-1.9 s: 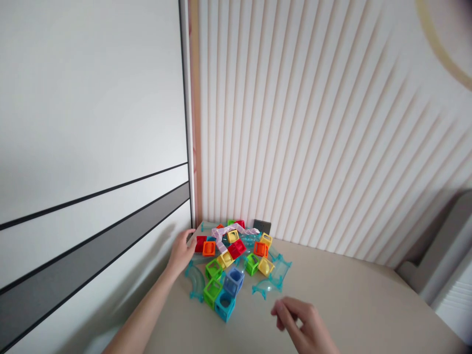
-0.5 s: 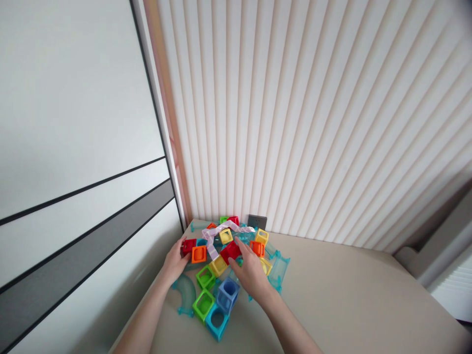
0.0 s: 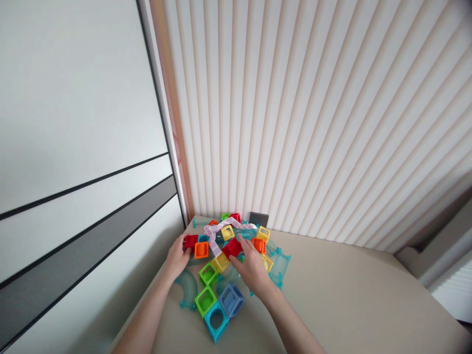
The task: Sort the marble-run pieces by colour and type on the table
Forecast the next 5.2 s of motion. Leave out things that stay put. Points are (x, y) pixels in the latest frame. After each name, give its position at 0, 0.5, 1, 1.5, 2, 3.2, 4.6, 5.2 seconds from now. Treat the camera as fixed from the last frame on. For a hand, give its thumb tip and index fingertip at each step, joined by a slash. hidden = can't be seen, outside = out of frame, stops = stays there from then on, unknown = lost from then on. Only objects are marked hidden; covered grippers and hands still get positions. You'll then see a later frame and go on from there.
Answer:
red cube block: (232, 249) (233, 250) (233, 250) (235, 250) (234, 254) (231, 258) (243, 248) (241, 250)
left hand: (187, 246)/(189, 236) (183, 249)/(187, 236) (183, 248)/(188, 233) (184, 249)/(189, 237) (188, 244)/(188, 236) (194, 252)/(193, 240) (198, 254)/(195, 249) (196, 251)/(193, 243)
right hand: (233, 256)/(235, 235) (232, 260)/(233, 240) (233, 256)/(235, 242) (235, 254)/(238, 243) (232, 261)/(234, 240) (236, 264)/(225, 243) (239, 253)/(241, 230) (236, 254)/(239, 233)

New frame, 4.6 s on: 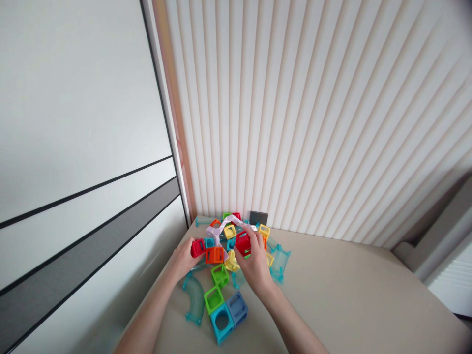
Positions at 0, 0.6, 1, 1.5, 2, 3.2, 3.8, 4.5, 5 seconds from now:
red cube block: (198, 248) (195, 246) (192, 242) (192, 238) (243, 236) (261, 242) (270, 259) (260, 255) (257, 247)
red cube block: (243, 243) (242, 245) (243, 244) (246, 241) (280, 225) (287, 232) (286, 234) (268, 236) (263, 232)
left hand: (201, 251)/(198, 246) (200, 248)/(197, 240) (201, 243)/(194, 236) (202, 239)/(193, 231) (243, 236)/(248, 228) (257, 228)/(269, 230) (274, 258)/(276, 238) (265, 234)/(269, 236) (264, 237)/(261, 225)
right hand: (240, 248)/(242, 227) (238, 249)/(240, 230) (239, 249)/(244, 226) (241, 249)/(248, 227) (278, 232)/(285, 221) (281, 232)/(282, 221) (279, 233)/(287, 225) (275, 246)/(271, 222) (267, 243)/(267, 221)

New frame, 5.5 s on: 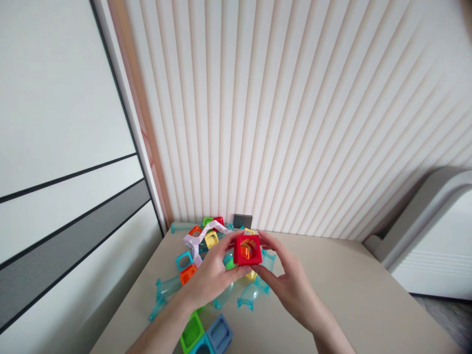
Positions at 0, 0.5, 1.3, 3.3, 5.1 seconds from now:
red cube block: (245, 251) (245, 252) (265, 253) (291, 262) (203, 233)
red cube block: (249, 250) (252, 254) (266, 256) (286, 245) (206, 220)
left hand: (251, 267)/(246, 233) (245, 262)/(244, 228) (257, 269)/(249, 239) (277, 258)/(263, 238) (200, 219)/(203, 229)
right hand: (256, 264)/(257, 233) (258, 264)/(257, 232) (282, 281)/(286, 235) (314, 271)/(298, 244) (222, 224)/(216, 222)

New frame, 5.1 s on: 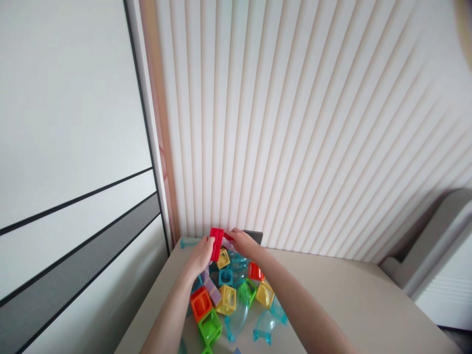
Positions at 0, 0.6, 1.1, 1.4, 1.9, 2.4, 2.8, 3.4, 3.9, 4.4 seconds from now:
red cube block: (214, 252) (218, 254) (221, 256) (220, 256) (253, 288) (273, 301) (285, 305) (285, 319) (281, 314) (273, 276)
red cube block: (217, 237) (222, 240) (224, 241) (224, 241) (261, 265) (277, 274) (283, 280) (285, 288) (280, 284) (278, 278)
red cube block: (229, 236) (247, 239) (260, 248) (264, 249) (281, 250) (287, 250) (283, 251) (285, 255) (281, 253) (285, 280)
left hand: (211, 236)/(213, 247) (216, 239)/(217, 249) (219, 240)/(218, 250) (220, 240)/(219, 250) (258, 263)/(258, 267) (278, 275)/(274, 264) (284, 281)/(272, 253) (283, 285)/(275, 259) (278, 280)/(272, 254) (269, 291)/(265, 255)
right hand: (233, 241)/(225, 239) (251, 238)/(243, 238) (261, 243)/(256, 244) (264, 241)/(261, 244) (291, 249)/(277, 246) (301, 262)/(299, 236) (294, 266)/(280, 240) (303, 257)/(281, 244) (296, 266)/(277, 243) (291, 295)/(288, 259)

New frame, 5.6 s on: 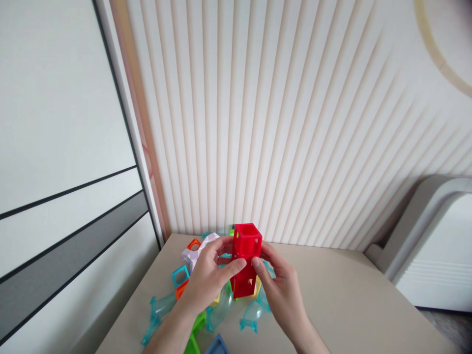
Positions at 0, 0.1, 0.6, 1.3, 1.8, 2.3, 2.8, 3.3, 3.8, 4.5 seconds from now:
red cube block: (243, 285) (244, 289) (238, 284) (244, 280) (239, 288) (237, 291) (238, 288) (241, 286) (246, 261) (260, 274)
red cube block: (246, 266) (246, 267) (244, 263) (245, 260) (241, 263) (242, 266) (243, 269) (245, 269) (249, 264) (256, 262)
red cube block: (248, 241) (248, 240) (250, 238) (246, 235) (243, 236) (247, 238) (247, 244) (250, 248) (252, 268) (250, 245)
left hand: (242, 257)/(240, 240) (240, 252)/(239, 240) (239, 248)/(241, 244) (234, 241)/(235, 240) (242, 248)/(241, 235) (240, 249)/(245, 238) (234, 257)/(239, 234) (235, 261)/(238, 234) (236, 269)/(240, 241) (250, 260)/(237, 240)
right hand: (253, 258)/(249, 240) (254, 253)/(248, 240) (254, 252)/(245, 240) (250, 258)/(247, 241) (252, 256)/(249, 244) (253, 257)/(252, 248) (249, 267)/(253, 250) (248, 270)/(252, 241) (258, 269)/(250, 239) (248, 266)/(258, 236)

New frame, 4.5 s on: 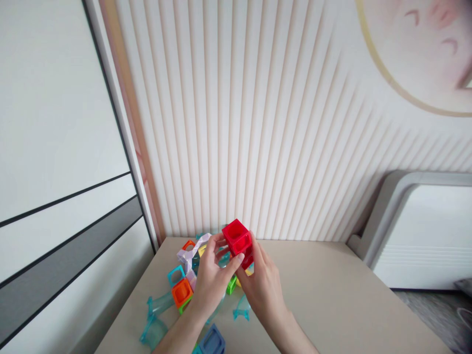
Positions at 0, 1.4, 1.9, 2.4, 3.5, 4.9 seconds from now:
red cube block: (246, 259) (324, 253) (323, 245) (322, 242) (327, 263) (327, 263)
red cube block: (242, 249) (327, 245) (326, 238) (325, 235) (331, 254) (331, 254)
red cube block: (237, 236) (330, 237) (329, 231) (329, 227) (334, 245) (334, 245)
green cube block: (190, 338) (190, 338) (190, 338) (190, 338) outside outside
right hand: (238, 258)/(246, 230) (323, 250)/(331, 250) (321, 246)/(327, 249) (317, 245)/(334, 246) outside outside/(203, 341)

